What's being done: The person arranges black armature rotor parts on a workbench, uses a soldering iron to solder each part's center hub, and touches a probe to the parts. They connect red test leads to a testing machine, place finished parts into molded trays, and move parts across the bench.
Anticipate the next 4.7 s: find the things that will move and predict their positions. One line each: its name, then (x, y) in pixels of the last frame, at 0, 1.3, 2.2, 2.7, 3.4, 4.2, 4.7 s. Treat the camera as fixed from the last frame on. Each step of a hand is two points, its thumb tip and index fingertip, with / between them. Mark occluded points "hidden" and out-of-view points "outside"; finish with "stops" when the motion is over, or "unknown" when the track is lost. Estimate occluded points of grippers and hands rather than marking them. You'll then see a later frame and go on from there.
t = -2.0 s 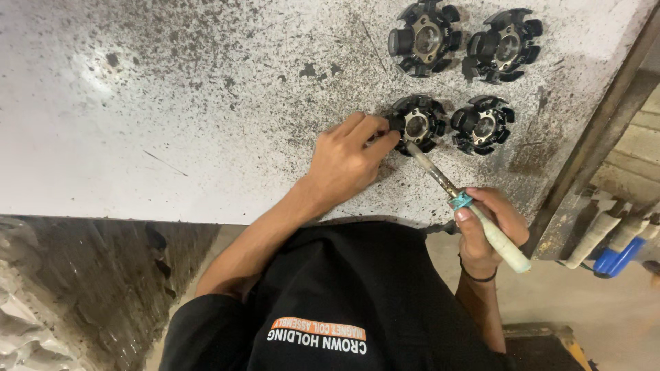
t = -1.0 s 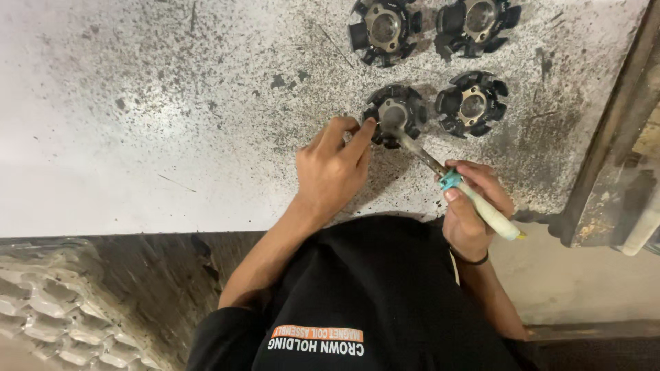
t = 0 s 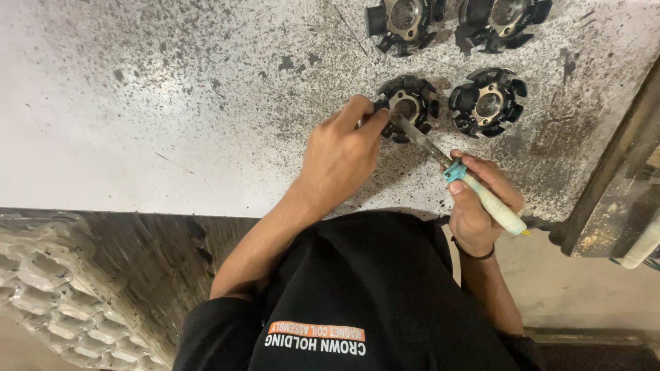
soldering iron with white handle and teal collar: (459, 174) (488, 82) (490, 66) (490, 68) (492, 67) (541, 88) (543, 86)
thin solder wire: hidden (285, 212) (300, 183) (302, 184) (303, 182) hidden hidden
left hand: (374, 127)/(384, 113) (351, 21)/outside (368, 31)/(377, 19) (379, 29)/(388, 10) (373, 23)/(384, 7) (434, 21)/(458, 6) (448, 14)/(466, 2)
right hand: (459, 184)/(472, 161) (488, 92)/(499, 66) (490, 74)/(498, 50) (490, 76)/(500, 51) (507, 80)/(518, 51) (541, 97)/(560, 72) (545, 94)/(562, 70)

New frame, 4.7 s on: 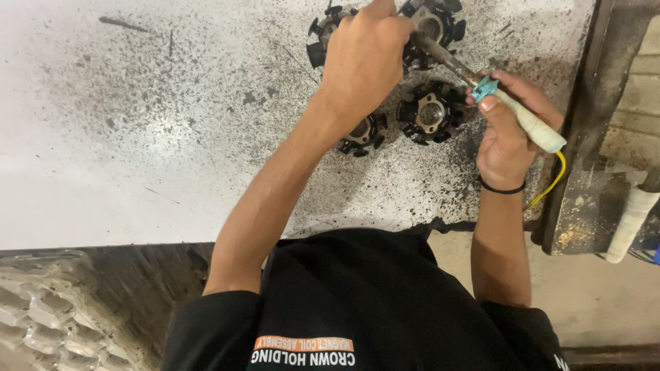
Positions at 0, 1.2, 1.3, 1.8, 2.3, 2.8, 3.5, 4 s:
soldering iron with white handle and teal collar: (489, 93) (523, 148) (486, 177) (472, 179) (468, 181) (475, 182) (608, 254) (612, 208)
thin solder wire: hidden hidden hidden hidden hidden hidden (294, 231) (248, 210)
left hand: (392, 41)/(405, 29) (389, 72)/(396, 64) (385, 103)/(399, 97) (397, 116)/(409, 109) (398, 119)/(410, 114) (396, 117)/(406, 113) (300, 127)/(325, 109) (191, 73)/(203, 73)
right hand: (492, 100)/(502, 77) (517, 154)/(531, 132) (492, 181)/(505, 161) (476, 188)/(485, 168) (469, 190)/(480, 171) (475, 192)/(488, 174) (616, 262)/(627, 243) (596, 226)/(580, 190)

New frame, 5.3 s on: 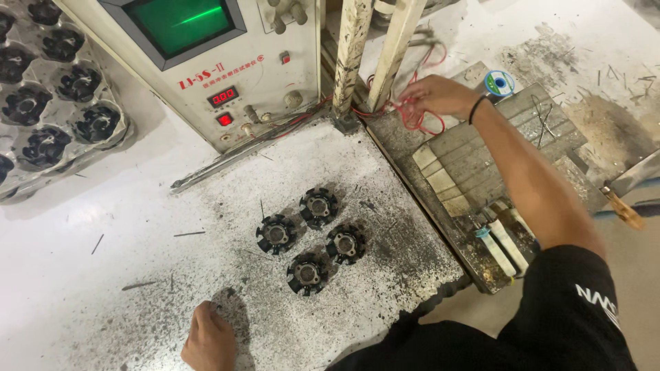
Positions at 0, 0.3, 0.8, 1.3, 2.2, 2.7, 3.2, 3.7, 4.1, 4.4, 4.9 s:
red test leads with white probes: (415, 111) (397, 128) (368, 202) (409, 160) (403, 258) (398, 255) (395, 249) (373, 216) (371, 218) (337, 237) (366, 269)
thin solder wire: hidden hidden (320, 349) (314, 363) hidden hidden hidden hidden hidden hidden hidden
left hand: (209, 309)/(209, 305) (245, 299)/(255, 293) (353, 213)/(360, 218) (362, 250)/(367, 252) (437, 352)/(448, 345) (439, 361)/(447, 357) (432, 355)/(441, 351) (436, 355)/(446, 352) (439, 353)/(445, 347) (442, 349)/(449, 346) (440, 352)/(451, 349)
right hand: (409, 111)/(398, 101) (420, 130)/(398, 102) (374, 192)/(367, 181) (465, 43)/(451, 34) (394, 223)/(389, 215) (364, 226)/(364, 224) (365, 225)/(363, 221) (329, 188)/(329, 185) (328, 195)/(327, 192) (288, 217)/(289, 214) (320, 258)/(318, 251)

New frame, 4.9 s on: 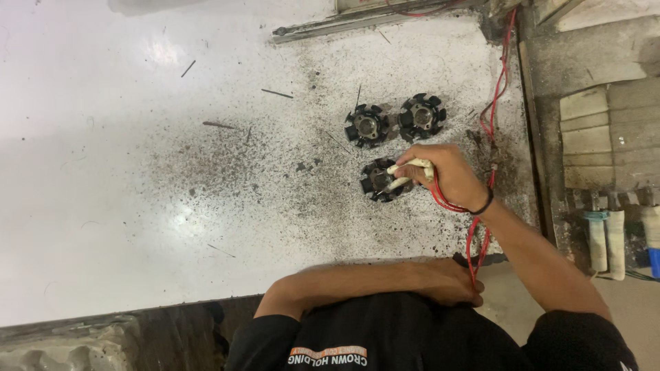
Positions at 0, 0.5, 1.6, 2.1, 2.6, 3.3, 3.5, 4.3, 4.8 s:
red test leads with white probes: (445, 201) (481, 184) (574, 14) stops
black armature rotor: (383, 180) (383, 180) (376, 181) (229, 78) outside stops
black armature rotor: (367, 126) (367, 126) (375, 172) (223, 72) outside stops
black armature rotor: (422, 115) (422, 115) (422, 115) (422, 115) (419, 114) (283, 128) (240, 22) outside outside
black armature rotor: (434, 167) (434, 167) (434, 167) (434, 167) (434, 167) (289, 134) (246, 29) outside outside
thin solder wire: hidden hidden hidden hidden hidden hidden hidden (240, 236) (205, 230)
left hand: (461, 302)/(471, 304) (455, 300)/(475, 303) (235, 255)/(234, 249) (239, 252)/(236, 247) (242, 254)/(239, 246) (241, 254)/(237, 246) (242, 252)/(237, 246) (248, 240)/(235, 223) (205, 262)/(208, 257)
right hand: (397, 171)/(396, 164) (464, 167)/(464, 159) (377, 199)/(360, 158) (251, 97)/(214, 62) (410, 126)/(414, 81) (301, 150)/(272, 107) (251, 52)/outside (260, 221)/(251, 219) (207, 151)/(195, 127)

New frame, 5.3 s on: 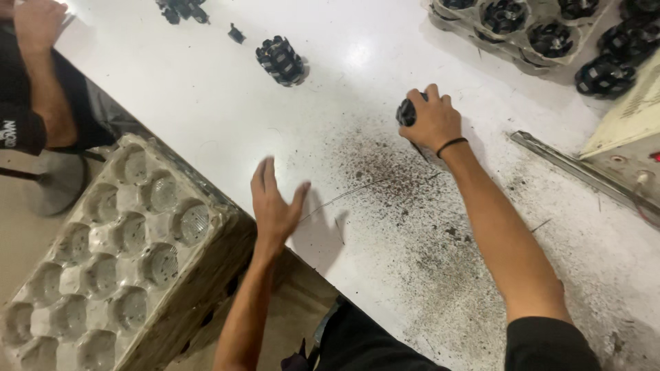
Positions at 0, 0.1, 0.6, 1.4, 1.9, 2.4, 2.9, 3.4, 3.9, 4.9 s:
black armature rotor: (412, 109) (441, 129) (567, 268) (581, 271) stops
black armature rotor: (415, 116) (440, 137) (489, 216) (522, 320) (560, 315) stops
black armature rotor: (274, 54) (274, 54) (342, 75) (507, 215) (495, 289) (486, 287) (498, 287) stops
black armature rotor: (279, 60) (279, 60) (346, 81) (502, 221) (501, 218) (528, 250) stops
black armature rotor: (285, 66) (285, 66) (346, 87) (429, 132) (429, 132) (429, 132) (455, 171) (474, 352) (490, 353) (528, 355)
black armature rotor: (290, 72) (290, 72) (351, 93) (435, 145) (435, 145) (435, 145) (435, 145) (435, 145) (434, 146) (481, 331)
left hand: (309, 179)/(267, 151) (315, 114)/(275, 83) (352, 87)/(333, 75) (488, 243)/(491, 216) (475, 262)/(482, 236) (456, 282)/(470, 262) (448, 201)/(443, 183) (467, 306)/(478, 286) (438, 166)/(432, 144) (407, 198)/(408, 177)
right hand: (400, 135)/(406, 101) (430, 154)/(434, 118) (525, 286)/(542, 249) (486, 328)/(508, 319) (467, 305)/(487, 288) (484, 294)/(495, 274) (476, 303)/(489, 296) outside/(477, 359) (470, 321)/(485, 304) (446, 345)/(465, 334)

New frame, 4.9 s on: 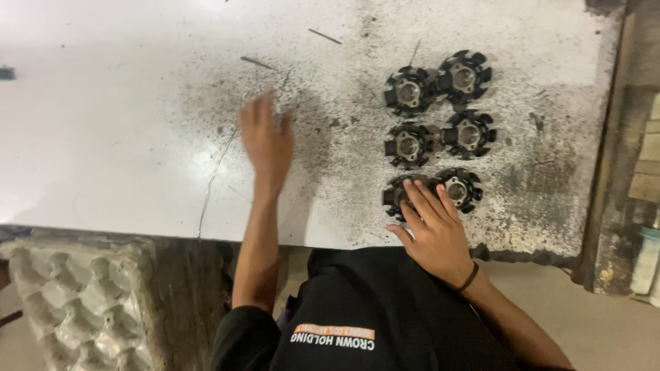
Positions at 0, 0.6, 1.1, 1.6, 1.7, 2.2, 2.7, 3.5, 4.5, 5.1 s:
soldering iron with white handle and teal collar: (650, 253) (627, 256) (505, 260) (500, 222) (510, 238) (513, 272) (511, 258) (543, 207) (545, 155) (536, 122)
thin solder wire: (213, 177) (285, 204) (346, 227) (342, 225) (341, 225) (337, 224) (342, 227) hidden (348, 183) (340, 221)
left hand: (296, 114)/(278, 94) (416, 219)/(424, 195) (439, 226)/(450, 220) (489, 251)/(502, 247) (489, 261)/(503, 253) (426, 210)/(436, 198) (429, 223)/(442, 208) (430, 164)/(444, 148) (421, 74)/(443, 55) (435, 105)/(446, 95)
right hand: (398, 223)/(411, 202) (606, 283)/(622, 285) (497, 270)/(520, 273) (460, 280)/(497, 244) (514, 281)/(525, 227) (514, 280)/(515, 260) (503, 263)/(512, 242) (548, 214)/(545, 199) (550, 158)/(558, 144) (534, 124)/(540, 106)

